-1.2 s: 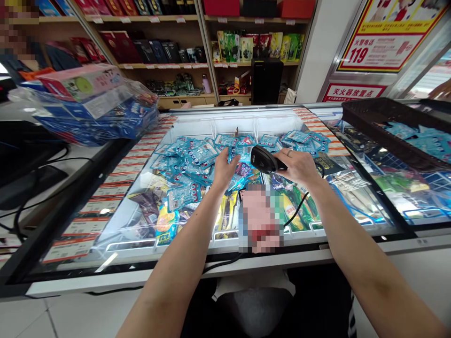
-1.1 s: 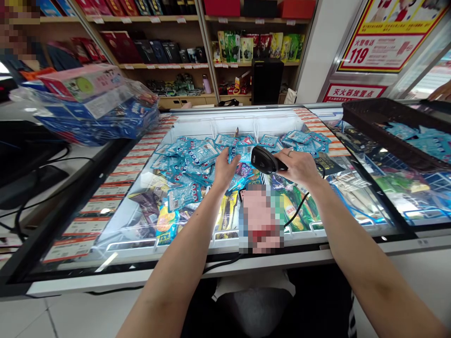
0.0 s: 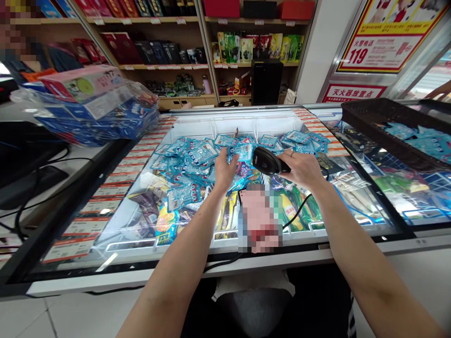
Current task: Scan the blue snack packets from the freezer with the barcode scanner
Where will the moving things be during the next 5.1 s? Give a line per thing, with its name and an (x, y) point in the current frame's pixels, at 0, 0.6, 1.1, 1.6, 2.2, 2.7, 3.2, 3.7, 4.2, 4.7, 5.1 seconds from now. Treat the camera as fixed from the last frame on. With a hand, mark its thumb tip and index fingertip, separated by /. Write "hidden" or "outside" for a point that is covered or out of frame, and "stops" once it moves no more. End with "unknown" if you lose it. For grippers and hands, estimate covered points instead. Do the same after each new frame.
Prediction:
black barcode scanner: (267, 161) (267, 160) (270, 159) (281, 153) (291, 144) (286, 147) (275, 156) (269, 161) (268, 161) stops
blue snack packet: (242, 153) (229, 141) (199, 143) hidden hidden hidden hidden hidden hidden hidden hidden
blue snack packet: hidden hidden hidden hidden (269, 140) (263, 143) (246, 148) (242, 150) stops
left hand: (238, 156)/(236, 150) (229, 147)/(219, 139) (201, 148)/(184, 134) (214, 148)/(212, 138) (266, 134)/(259, 136) (264, 152)/(254, 141) (240, 153)/(240, 140) (235, 155)/(234, 143) stops
right hand: (279, 170)/(278, 159) (279, 168)/(277, 159) (281, 168)/(280, 159) (290, 163)/(292, 155) (298, 155)/(302, 148) (294, 158)/(298, 151) (285, 166)/(286, 157) (280, 169)/(277, 158) stops

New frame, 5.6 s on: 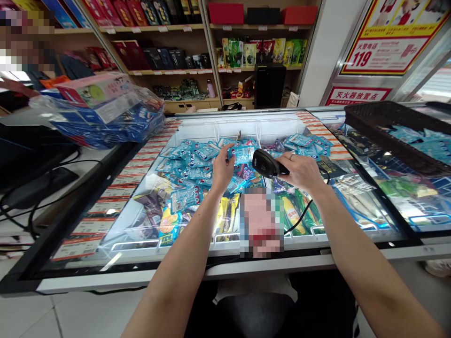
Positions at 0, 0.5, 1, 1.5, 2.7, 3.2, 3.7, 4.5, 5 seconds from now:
blue snack packet: (243, 155) (226, 141) (184, 149) hidden hidden hidden hidden hidden hidden
left hand: (234, 158)/(235, 145) (220, 146)/(210, 134) (196, 148)/(188, 142) (223, 154)/(220, 145) (230, 156)/(234, 146) (226, 157)/(229, 148) stops

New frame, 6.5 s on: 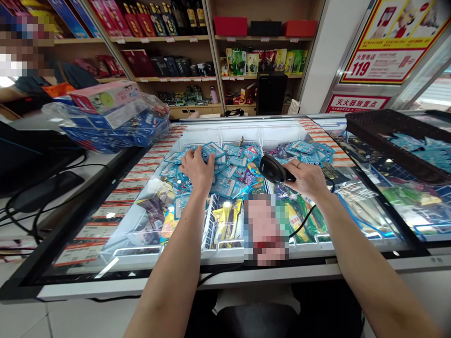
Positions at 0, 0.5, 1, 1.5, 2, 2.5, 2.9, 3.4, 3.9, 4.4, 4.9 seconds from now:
black barcode scanner: (273, 170) (278, 166) (294, 155) (301, 153) (303, 153) (295, 159) (292, 161) (282, 166) (273, 166) (272, 171) (271, 171)
blue snack packet: hidden hidden hidden (282, 163) (283, 161) (275, 164) (262, 161) (247, 161) stops
left hand: (211, 154)/(201, 147) (221, 158)/(215, 148) (237, 161)/(236, 149) (269, 162)/(270, 156) (279, 164)/(276, 163) (270, 166)/(273, 157) (268, 170)/(262, 156) (241, 164)/(236, 156) stops
right hand: (285, 177)/(283, 168) (289, 174)/(288, 165) (302, 167)/(305, 157) (309, 165)/(313, 156) (309, 165)/(313, 155) (304, 169)/(306, 159) (301, 171)/(302, 161) (293, 175)/(292, 165) (285, 175)/(284, 164) (284, 178)/(282, 169) (283, 179)/(282, 171)

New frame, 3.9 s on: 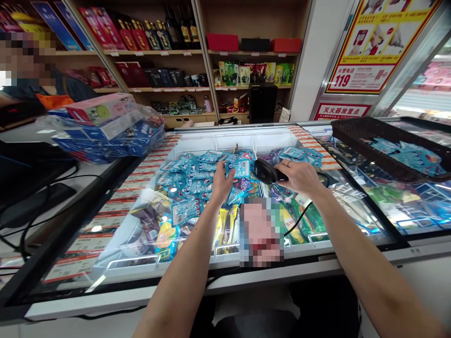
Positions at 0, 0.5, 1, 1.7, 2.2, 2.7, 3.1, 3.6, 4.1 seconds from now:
black barcode scanner: (266, 172) (265, 176) (265, 176) (266, 175) (275, 171) (278, 170) (281, 168) (291, 160) (296, 159)
blue snack packet: (240, 168) (238, 169) (239, 169) (238, 169) (225, 160) (213, 168) hidden hidden hidden
left hand: (236, 170)/(231, 163) (235, 171)/(230, 164) (236, 171)/(231, 164) (235, 171)/(230, 163) (222, 164)/(212, 153) (223, 172)/(220, 158) (236, 177)/(236, 171) (237, 175)/(241, 171) (268, 174)/(271, 166)
right hand: (278, 180)/(276, 169) (277, 183)/(275, 174) (276, 183)/(275, 175) (278, 182)/(276, 173) (285, 179)/(284, 170) (287, 178)/(287, 170) (290, 178)/(291, 168) (299, 171)/(302, 163) (303, 168)/(306, 161)

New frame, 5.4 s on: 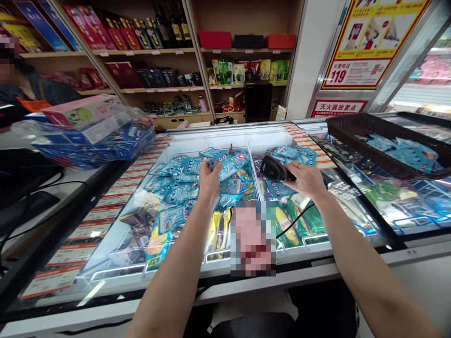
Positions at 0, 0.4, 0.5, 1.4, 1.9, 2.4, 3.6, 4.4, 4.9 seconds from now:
black barcode scanner: (274, 169) (271, 171) (271, 171) (267, 175) (265, 176) (265, 176) (289, 160) (278, 168) (268, 178)
blue snack packet: (225, 169) (223, 167) (224, 169) (234, 166) (235, 167) (235, 166) hidden hidden hidden
blue snack packet: (278, 190) (278, 190) (278, 190) (278, 190) (278, 190) (278, 190) (278, 190) (277, 180) (240, 174)
left hand: (222, 162)/(216, 160) (219, 164)/(213, 162) (220, 166)/(214, 160) (228, 168)/(219, 165) (230, 169)/(221, 166) (229, 169)/(221, 165) (238, 177)/(241, 173) (269, 185)/(262, 174) (236, 176)/(232, 167)
right hand: (285, 178)/(284, 168) (282, 180)/(280, 171) (282, 180)/(280, 171) (277, 182)/(277, 173) (275, 184)/(274, 175) (275, 183)/(275, 174) (296, 170)/(299, 161) (288, 175)/(287, 165) (279, 184)/(276, 174)

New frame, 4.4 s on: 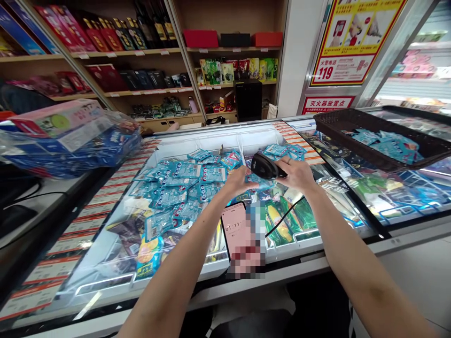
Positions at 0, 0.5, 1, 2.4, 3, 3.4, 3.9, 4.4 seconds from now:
black barcode scanner: (265, 167) (255, 178) (254, 177) (256, 177) (263, 172) (276, 149) (290, 153) (317, 139)
blue snack packet: (258, 181) (217, 177) (218, 177) (198, 176) hidden hidden hidden hidden
left hand: (257, 185)/(250, 175) (223, 178)/(219, 169) (224, 178)/(221, 169) (205, 173)/(203, 164) (218, 184)/(221, 174) (211, 188)/(216, 175) (226, 182)/(229, 168) (285, 154)/(284, 143)
right hand: (275, 174)/(274, 165) (267, 183)/(263, 174) (265, 184)/(263, 174) (268, 183)/(262, 171) (275, 178)/(271, 167) (289, 158)/(286, 144) (297, 165)/(300, 156) (310, 151)/(315, 150)

